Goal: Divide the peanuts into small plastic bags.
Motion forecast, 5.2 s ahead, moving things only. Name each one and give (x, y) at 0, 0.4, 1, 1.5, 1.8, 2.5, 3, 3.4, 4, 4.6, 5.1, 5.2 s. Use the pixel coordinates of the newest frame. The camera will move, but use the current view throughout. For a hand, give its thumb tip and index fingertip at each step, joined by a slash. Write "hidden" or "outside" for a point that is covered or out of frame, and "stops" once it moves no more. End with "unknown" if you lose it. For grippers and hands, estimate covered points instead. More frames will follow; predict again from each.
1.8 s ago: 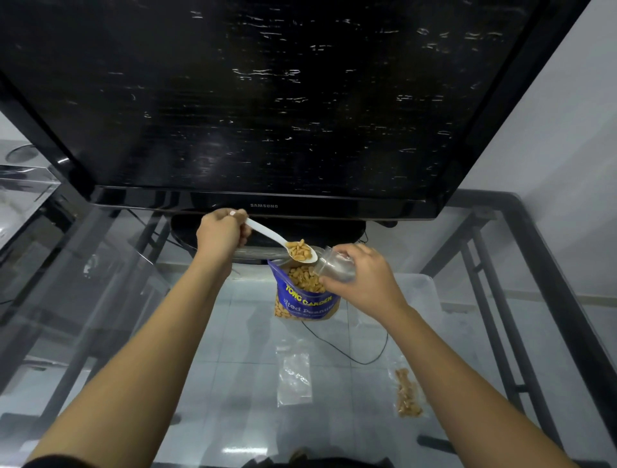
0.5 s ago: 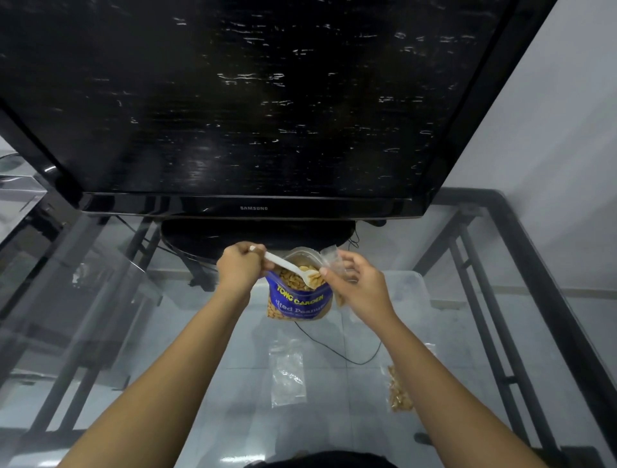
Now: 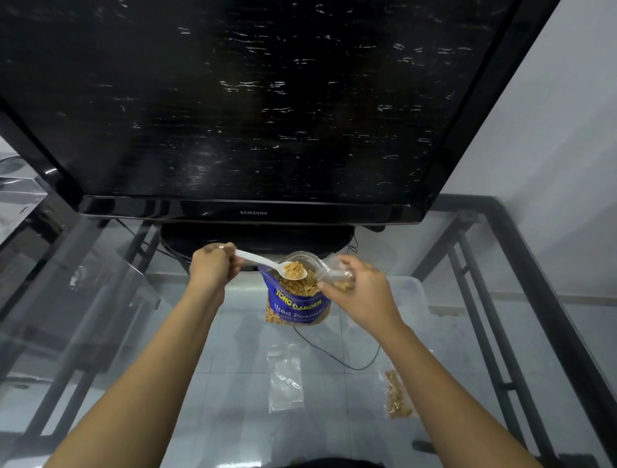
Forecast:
white plastic spoon: (268, 262) (284, 232) (276, 259) (265, 265) (265, 265) (265, 265) (265, 265) (265, 265) (265, 265) (265, 265) hidden hidden
small clear zip bag: (337, 274) (320, 267) (331, 294) (351, 327) (365, 354) (370, 386) stops
small clear zip bag: (284, 379) (284, 379) (284, 379) (284, 379) (284, 379) (284, 379) (284, 385) (289, 385) (329, 383) (309, 340) (316, 317) (315, 299)
left hand: (229, 246)/(233, 247) (262, 200)/(269, 207) (253, 229)/(260, 234) (308, 295)/(303, 288) (357, 367)/(355, 360) (344, 378)/(331, 377) (275, 361)/(266, 349) (277, 355)/(277, 349) (270, 348)/(254, 335) (303, 311)/(312, 319) (307, 295)/(313, 292) (302, 283)/(306, 282)
right hand: (321, 282)/(337, 255) (300, 276)/(315, 247) (338, 273)/(336, 272) (361, 307)/(357, 307) (380, 329)/(373, 331) (373, 360)/(375, 348) (294, 358)/(295, 346) (297, 359)/(309, 341) (335, 347)/(343, 329) (321, 306)/(338, 274) (319, 282)/(333, 241) (317, 286)/(331, 239)

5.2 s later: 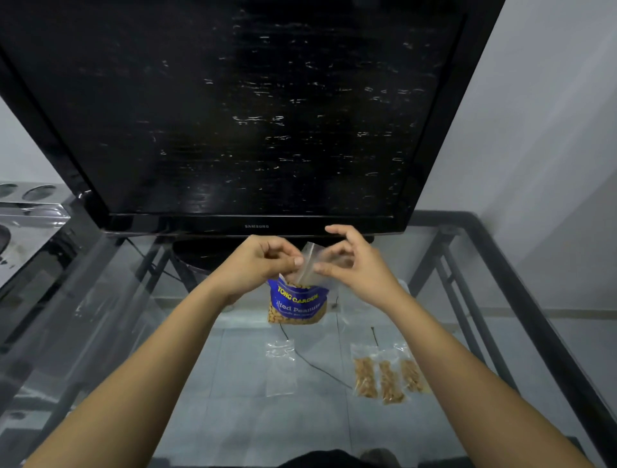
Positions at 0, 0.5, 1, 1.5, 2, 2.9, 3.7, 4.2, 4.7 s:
white plastic spoon: hidden hidden hidden hidden (286, 269) (289, 270) (275, 270) (268, 246) (266, 212)
small clear zip bag: (310, 264) (302, 261) (305, 259) (310, 263) (331, 272) (336, 277) (334, 266) (314, 259) (317, 248)
left hand: (300, 263)/(303, 263) (278, 252)/(281, 252) (275, 252)/(279, 252) (295, 255)/(296, 253) (275, 248)/(276, 251) (267, 251)/(273, 256) (248, 254)/(253, 258) (244, 225)/(250, 228) (245, 190)/(249, 195)
right hand: (312, 266)/(322, 230) (316, 262)/(320, 222) (319, 261)/(327, 216) (297, 276)/(304, 245) (314, 280)/(326, 261) (319, 290)/(327, 270) (318, 281)/(329, 258) (299, 275)/(311, 252) (302, 257)/(317, 240)

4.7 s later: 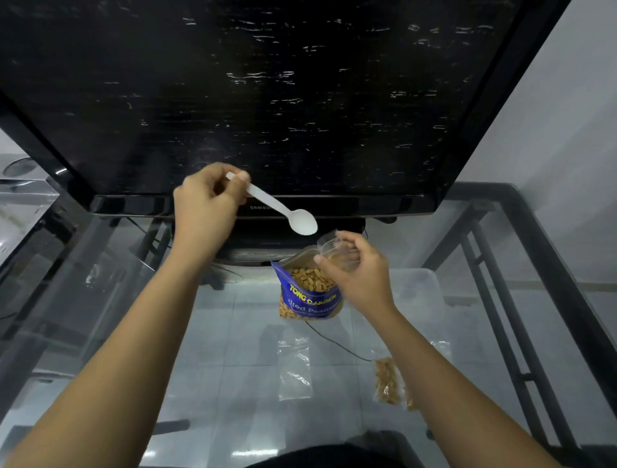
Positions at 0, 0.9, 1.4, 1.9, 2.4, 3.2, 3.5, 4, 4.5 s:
white plastic spoon: (274, 204) (295, 269) (276, 243) (312, 225) (289, 229) (279, 263) stops
small clear zip bag: (338, 254) (353, 282) (349, 280) (337, 288) (375, 325) (397, 424) (390, 420) (374, 422) (374, 422)
small clear zip bag: (295, 369) (295, 369) (295, 369) (295, 369) (295, 369) (295, 369) (295, 369) (295, 369) (309, 351)
left hand: (246, 178)/(252, 184) (269, 247)/(276, 253) (248, 222)/(253, 225) (306, 188)/(307, 194) (277, 202)/(281, 206) (352, 367)/(353, 373) (359, 386)/(350, 397) (288, 348)/(281, 328) (299, 332)/(296, 333)
right hand: (318, 258)/(337, 235) (336, 267)/(349, 250) (327, 281)/(341, 253) (309, 268)/(321, 247) (348, 269)/(344, 266) (367, 330)/(365, 329) (373, 347)/(373, 346) (316, 345)/(316, 328) (311, 333)/(319, 323)

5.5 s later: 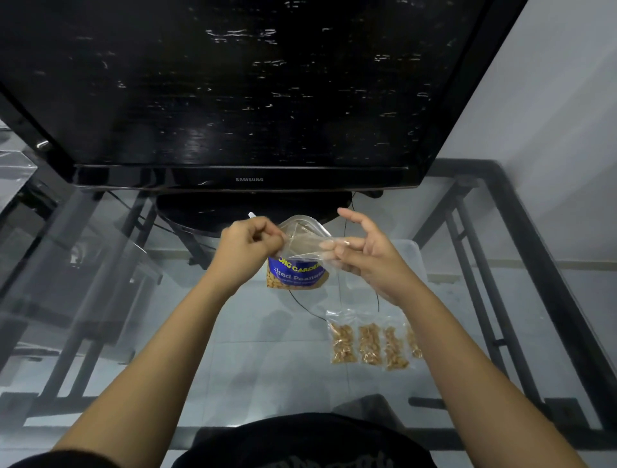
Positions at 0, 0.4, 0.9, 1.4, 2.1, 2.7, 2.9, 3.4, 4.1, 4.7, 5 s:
white plastic spoon: (254, 216) (254, 216) (254, 216) (269, 231) (288, 236) (283, 235) (277, 233) (266, 197) (291, 169) (288, 236) (301, 237)
small clear zip bag: (306, 243) (314, 234) (313, 235) (333, 235) (342, 245) (343, 246) (345, 240) (322, 226) (323, 212) (335, 228) (336, 233)
left hand: (276, 241)/(285, 243) (278, 231)/(285, 233) (292, 233)/(299, 235) (259, 209)/(251, 208) (270, 218)/(275, 224) (258, 216)/(263, 221) (246, 215)/(250, 219) (237, 169)/(244, 175) (276, 138)/(281, 145) (273, 216)/(277, 223) (293, 222)/(296, 230)
right hand: (332, 248)/(335, 211) (335, 245)/(346, 200) (299, 253)/(310, 215) (313, 250)/(327, 221) (323, 257)/(335, 235) (324, 257)/(335, 235) (326, 252)/(340, 230) (302, 240)/(316, 215) (303, 215)/(322, 197) (319, 236)/(337, 219) (318, 240)/(335, 221)

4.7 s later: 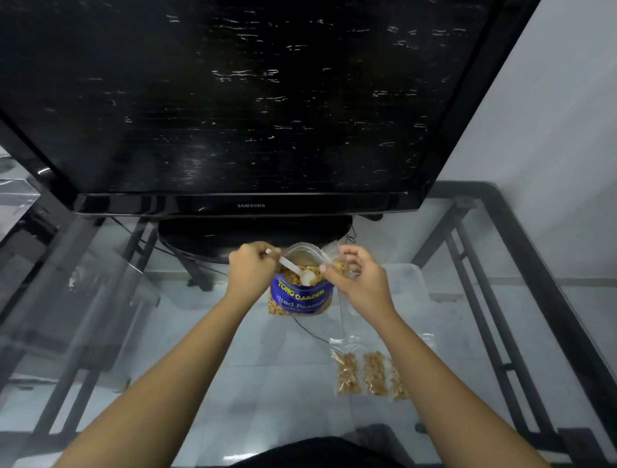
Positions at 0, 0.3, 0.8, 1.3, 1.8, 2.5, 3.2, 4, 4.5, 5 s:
white plastic spoon: (290, 265) (303, 267) (288, 263) (279, 259) (267, 234) (296, 220) (277, 197) (281, 266) stops
small clear zip bag: (338, 262) (340, 266) (345, 269) (351, 267) (326, 262) (323, 253) (327, 268) (332, 326) (322, 371) (322, 369)
left hand: (275, 247)/(279, 253) (295, 252)/(298, 259) (268, 245)/(274, 252) (249, 240)/(254, 245) (239, 207)/(245, 213) (283, 189)/(287, 195) (261, 166)/(263, 175) (305, 320)/(301, 324) (318, 378)/(311, 387) (256, 273)/(250, 275)
right hand: (321, 267)/(339, 250) (321, 271)/(337, 251) (326, 275)/(338, 256) (330, 271)/(345, 251) (305, 271)/(318, 248) (300, 257)/(319, 233) (330, 253)/(331, 249) (338, 308)/(339, 309) (337, 340)/(337, 343) (346, 284)/(351, 264)

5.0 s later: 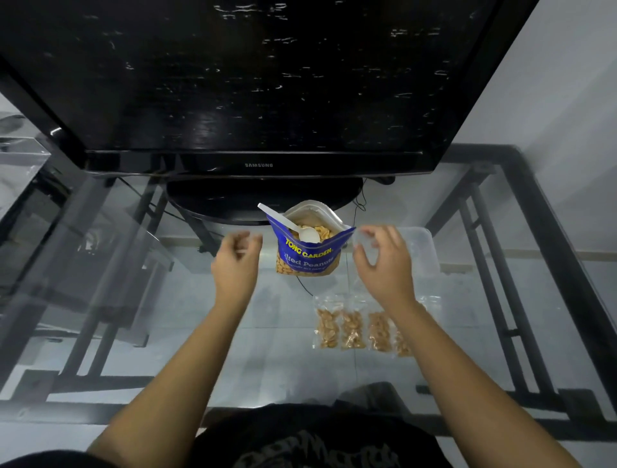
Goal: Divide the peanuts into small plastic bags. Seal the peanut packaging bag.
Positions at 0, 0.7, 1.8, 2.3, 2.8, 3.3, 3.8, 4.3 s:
white plastic spoon: (288, 223) (293, 315) (292, 324) stops
left hand: (263, 229)/(257, 231) (288, 341)/(287, 332) (284, 233)/(289, 214) (275, 225)/(274, 220) (328, 230)/(327, 223) (295, 225)/(294, 219) (270, 224)/(267, 216) (272, 228)/(271, 222)
right hand: (353, 242)/(360, 223) (344, 229)/(344, 220) (336, 240)/(339, 217) (339, 228)/(342, 227) (340, 227)/(341, 229) (337, 228)/(341, 225) (337, 228)/(341, 224) (290, 232)/(293, 215)

